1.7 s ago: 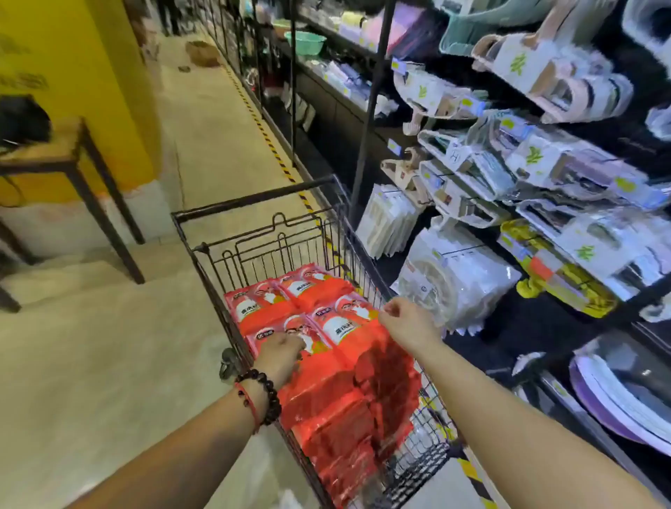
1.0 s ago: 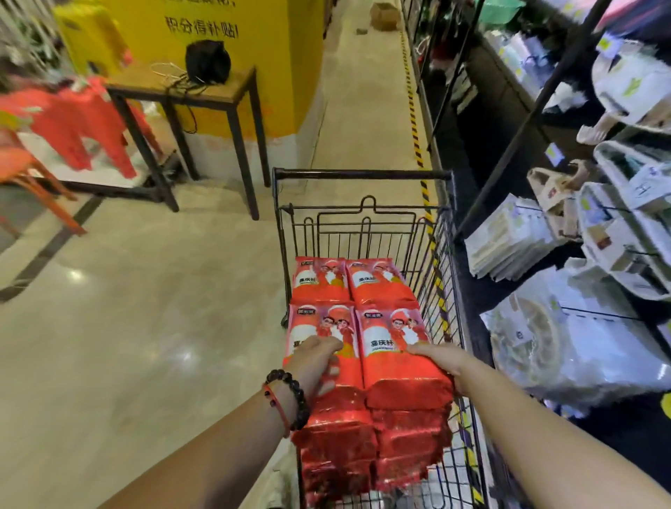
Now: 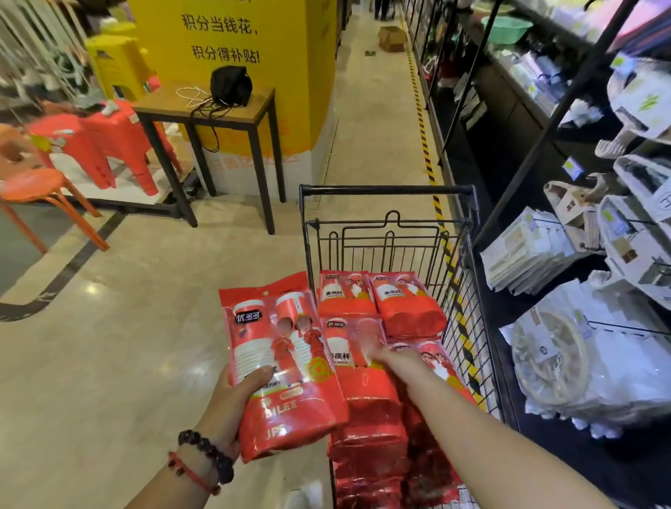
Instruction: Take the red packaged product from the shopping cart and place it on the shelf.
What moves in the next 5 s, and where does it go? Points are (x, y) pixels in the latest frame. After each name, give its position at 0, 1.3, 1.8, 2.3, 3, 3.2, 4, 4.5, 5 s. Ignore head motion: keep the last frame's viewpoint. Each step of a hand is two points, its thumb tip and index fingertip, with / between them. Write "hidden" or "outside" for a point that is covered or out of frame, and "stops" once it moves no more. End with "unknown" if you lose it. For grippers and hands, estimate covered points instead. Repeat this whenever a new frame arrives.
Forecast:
red pack of paper cups: (281, 365) (485, 463) outside outside hidden outside outside outside outside
red pack of paper cups: (358, 359) outside outside hidden hidden hidden hidden hidden hidden
left hand: (280, 376)/(272, 353) (486, 472)/(462, 412) outside outside outside outside outside outside outside
right hand: (362, 358)/(375, 363) outside outside unknown

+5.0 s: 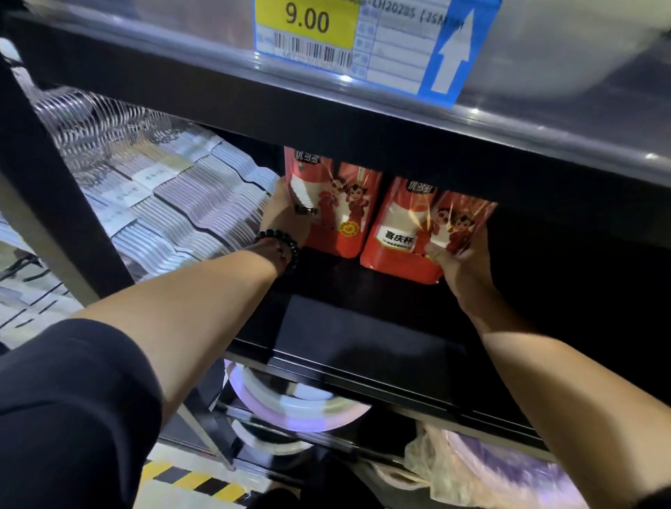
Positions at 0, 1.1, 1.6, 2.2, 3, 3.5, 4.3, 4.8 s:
red pack of paper cups: (425, 231) (431, 243) stops
left hand: (305, 207)/(295, 180) (344, 375)/(338, 338) outside unknown
right hand: (424, 247)/(455, 219) (431, 376)/(430, 364) outside unknown

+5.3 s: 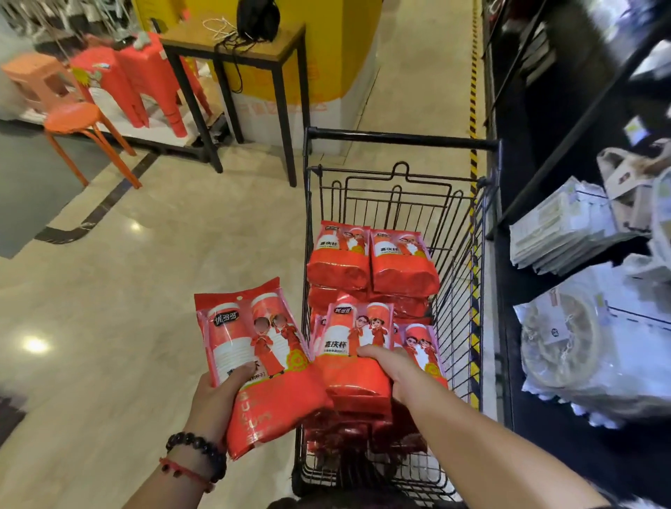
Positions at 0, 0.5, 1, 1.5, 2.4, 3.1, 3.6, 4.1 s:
red pack of paper cups: (259, 364) (292, 382) outside outside hidden outside outside outside
red pack of paper cups: (354, 352) (444, 423) outside hidden hidden hidden hidden hidden
left hand: (256, 368)/(253, 362) (295, 391)/(285, 368) outside/(401, 486) outside outside outside outside outside
right hand: (350, 350)/(375, 352) (431, 437)/(469, 426) outside outside unknown

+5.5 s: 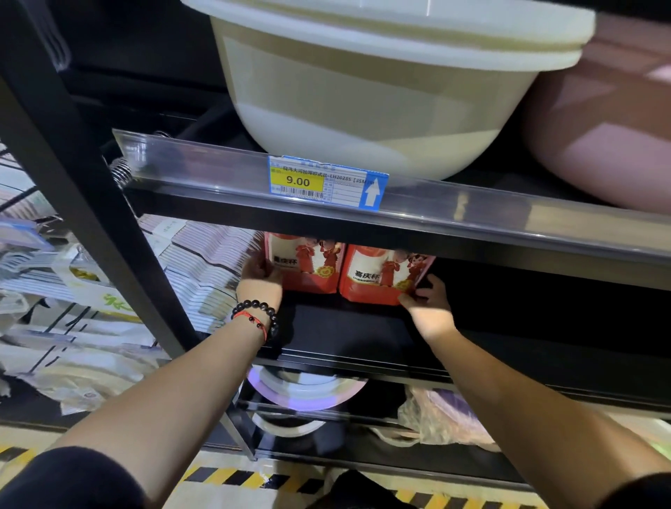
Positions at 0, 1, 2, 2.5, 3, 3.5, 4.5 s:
red pack of paper cups: (302, 263) (304, 239) stops
red pack of paper cups: (383, 276) (387, 262) stops
left hand: (279, 271)/(273, 267) outside unknown
right hand: (400, 296)/(424, 278) (350, 501)/(340, 494) unknown

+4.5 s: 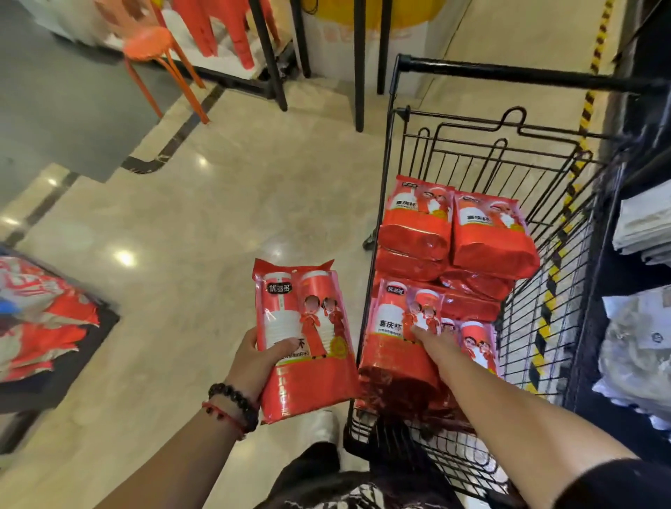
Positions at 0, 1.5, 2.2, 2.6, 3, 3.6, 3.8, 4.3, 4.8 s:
red pack of paper cups: (305, 341) (464, 495) outside outside hidden hidden hidden outside outside
red pack of paper cups: (404, 336) outside hidden hidden hidden hidden hidden hidden hidden
left hand: (300, 345)/(283, 327) outside/(472, 461) outside unknown
right hand: (406, 327)/(428, 334) outside unknown

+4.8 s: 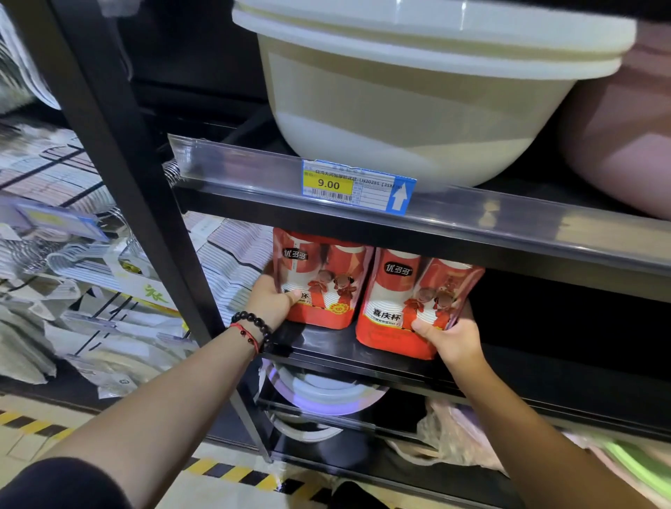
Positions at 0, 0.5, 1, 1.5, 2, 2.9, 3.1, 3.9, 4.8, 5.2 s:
left hand: (300, 292)/(289, 282) (299, 292)/(289, 284) (297, 291)/(286, 286) (290, 333)/(294, 323) (329, 456)/(326, 438) outside unknown
right hand: (411, 326)/(420, 317) (411, 320)/(419, 318) (411, 322)/(422, 317) (436, 352)/(459, 336) (408, 409)/(398, 398) outside outside outside outside outside

